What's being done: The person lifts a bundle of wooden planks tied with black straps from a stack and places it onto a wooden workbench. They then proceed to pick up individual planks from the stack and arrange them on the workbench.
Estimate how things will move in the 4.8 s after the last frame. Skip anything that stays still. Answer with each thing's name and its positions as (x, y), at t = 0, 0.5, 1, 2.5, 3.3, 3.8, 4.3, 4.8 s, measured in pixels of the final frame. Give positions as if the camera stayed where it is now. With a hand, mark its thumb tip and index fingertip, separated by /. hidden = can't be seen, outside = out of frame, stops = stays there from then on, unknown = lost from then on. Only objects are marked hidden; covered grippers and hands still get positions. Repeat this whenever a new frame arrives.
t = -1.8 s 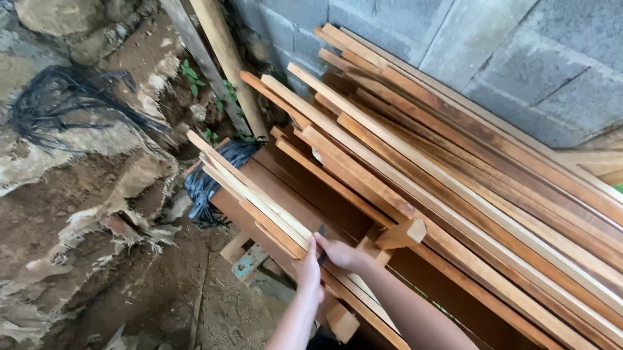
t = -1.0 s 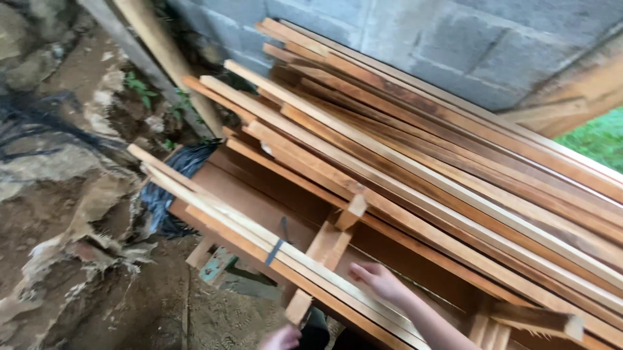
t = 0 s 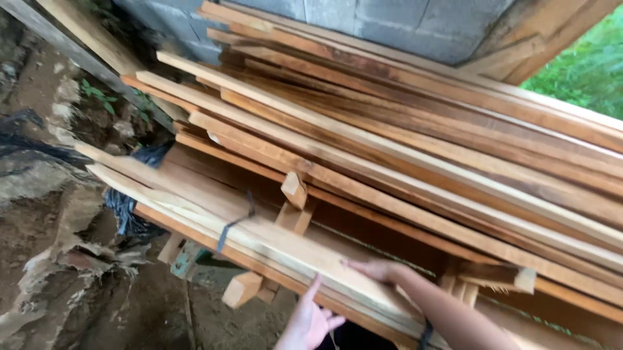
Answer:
bundle of wooden planks tied with black straps: (375, 299) (350, 292) (364, 291) (379, 314) (372, 303) (358, 296) (354, 298) (287, 267)
left hand: (318, 275)/(322, 284) (310, 283)/(322, 279) (336, 311)/(330, 322) (399, 325)/(408, 278) (360, 312)/(381, 296) (349, 322)/(374, 294) (290, 284)/(288, 256) (213, 222)/(198, 249)
right hand: (346, 260)/(358, 274) (327, 267)/(358, 274) (362, 276)/(367, 266) (418, 343)/(389, 347) (377, 266)/(393, 288) (369, 272)/(379, 278) (286, 239)/(290, 235) (241, 213)/(264, 222)

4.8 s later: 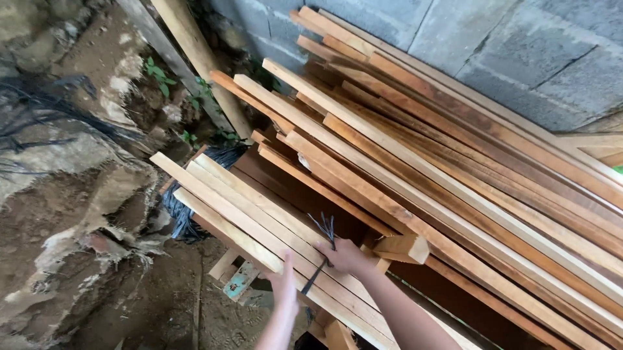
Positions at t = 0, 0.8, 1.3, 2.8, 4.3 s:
bundle of wooden planks tied with black straps: (385, 326) (369, 316) outside outside outside
left hand: (291, 250)/(261, 271) (288, 247)/(267, 269) (277, 323)/(280, 319) (383, 339)/(371, 332) outside/(379, 332)
right hand: (317, 245)/(331, 255) (310, 238)/(328, 229) (426, 337)/(425, 320) outside outside

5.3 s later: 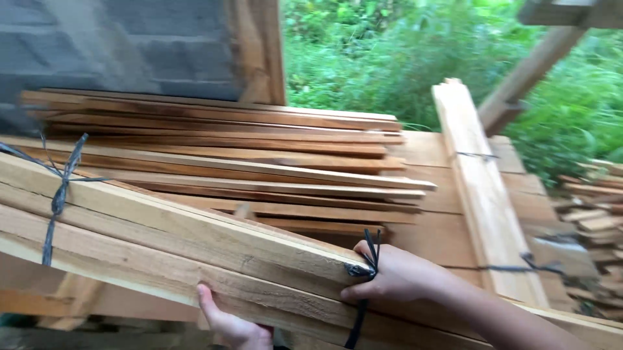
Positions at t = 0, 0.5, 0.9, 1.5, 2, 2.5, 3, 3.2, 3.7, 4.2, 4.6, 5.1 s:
bundle of wooden planks tied with black straps: (297, 282) outside outside outside (587, 332) (552, 289) (536, 275) (540, 279) (528, 271) (531, 273) (531, 273) (539, 276)
left hand: (195, 291)/(215, 281) (335, 301)/(345, 288) (390, 282)/(392, 272) (491, 268)/(480, 266) (522, 248)/(505, 252) (504, 221)/(488, 228) (487, 215)/(483, 233) (475, 220)/(463, 229) (512, 302)/(500, 307) (519, 310)/(508, 312) (515, 319)/(504, 329) (520, 321)/(507, 328)
right hand: (347, 299)/(359, 272) outside outside outside outside (544, 309)/(547, 327) (536, 300)/(536, 314) (547, 306)/(551, 319) (555, 338)/(527, 334) (555, 337)/(530, 333) (559, 342)/(531, 335) (560, 335)/(530, 336)

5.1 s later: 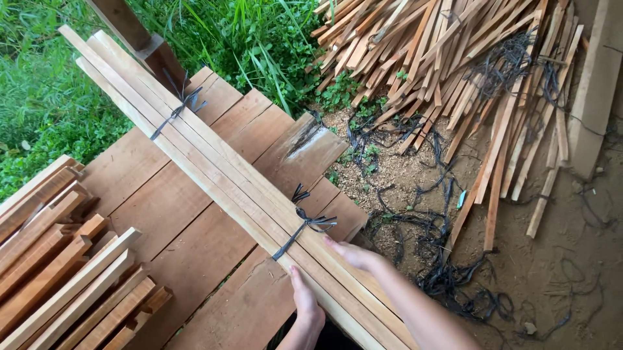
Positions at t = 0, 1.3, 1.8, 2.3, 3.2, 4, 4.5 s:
bundle of wooden planks tied with black straps: (274, 219) (266, 203) (262, 190) (255, 192) (253, 192) (244, 121) (244, 121)
left hand: (291, 270)/(300, 267) (321, 294)/(327, 293) (327, 284)/(309, 279) (323, 281)/(305, 276) (319, 284)/(318, 284) outside/(168, 344) outside
right hand: (326, 239)/(326, 243) (336, 271)/(354, 277) (355, 266)/(358, 252) (353, 267)/(354, 255) (340, 272)/(350, 269) (251, 323)/(263, 283) outside/(163, 337)

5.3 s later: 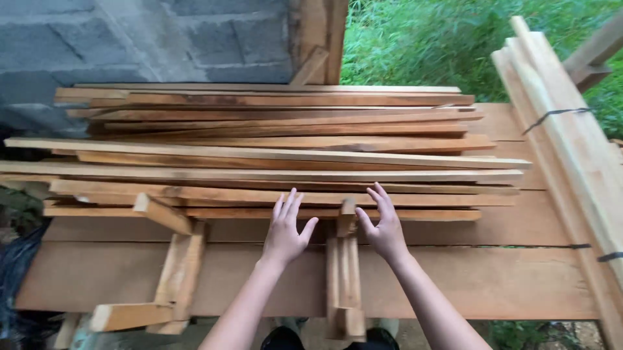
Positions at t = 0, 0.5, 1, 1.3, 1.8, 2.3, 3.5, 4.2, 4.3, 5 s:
orange-brown wooden plank: (277, 164) (277, 164) (277, 164) (277, 164) (277, 164) (267, 165) (230, 205) (249, 228) (247, 229) (239, 251)
long pale wooden plank: (271, 154) (271, 154) (271, 154) (252, 148) (254, 138) stops
left hand: (318, 220)/(303, 195) (239, 212)/(230, 192) (238, 172)/(232, 152) (240, 155)/(234, 137) (244, 158)/(241, 146) (244, 173)/(243, 164) (205, 213)/(208, 198) (238, 237)/(238, 224) (238, 238)/(238, 225) (231, 254)/(230, 245)
right hand: (356, 212)/(367, 189) (282, 195)/(287, 180) (273, 169)/(290, 149) (290, 152)/(297, 144) (273, 146)/(285, 131) (276, 170)/(288, 160) (240, 210)/(256, 196) (261, 233)/(267, 219) (260, 234)/(267, 219) (254, 256)/(263, 245)

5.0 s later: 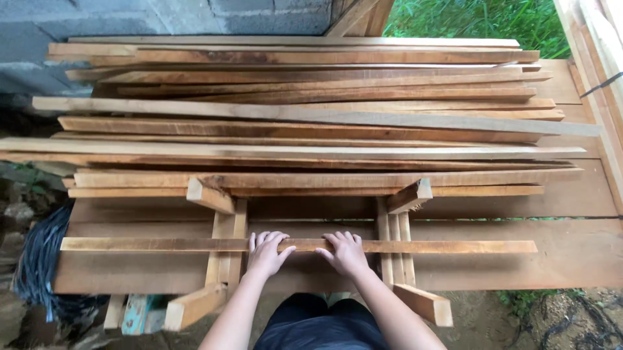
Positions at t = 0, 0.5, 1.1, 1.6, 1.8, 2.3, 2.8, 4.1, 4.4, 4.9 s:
orange-brown wooden plank: (300, 245) (298, 276) (296, 277) (295, 275) (294, 279) (303, 283) (311, 287) (309, 286) (311, 279) (311, 279)
left hand: (292, 249)/(288, 238) (294, 278)/(283, 264) (291, 281)/(282, 262) (290, 282)/(282, 264) (291, 281)/(283, 263) (295, 285)/(290, 268) (292, 291)/(283, 280) (292, 275)/(279, 279) (294, 200)/(286, 180) (279, 198)/(276, 174)
right hand: (319, 251)/(324, 237) (317, 280)/(326, 264) (316, 282)/(324, 266) (316, 282)/(327, 262) (318, 282)/(327, 265) (323, 288)/(334, 272) (340, 293)/(346, 278) (328, 279)/(340, 276) (335, 202)/(347, 181) (345, 199)/(352, 172)

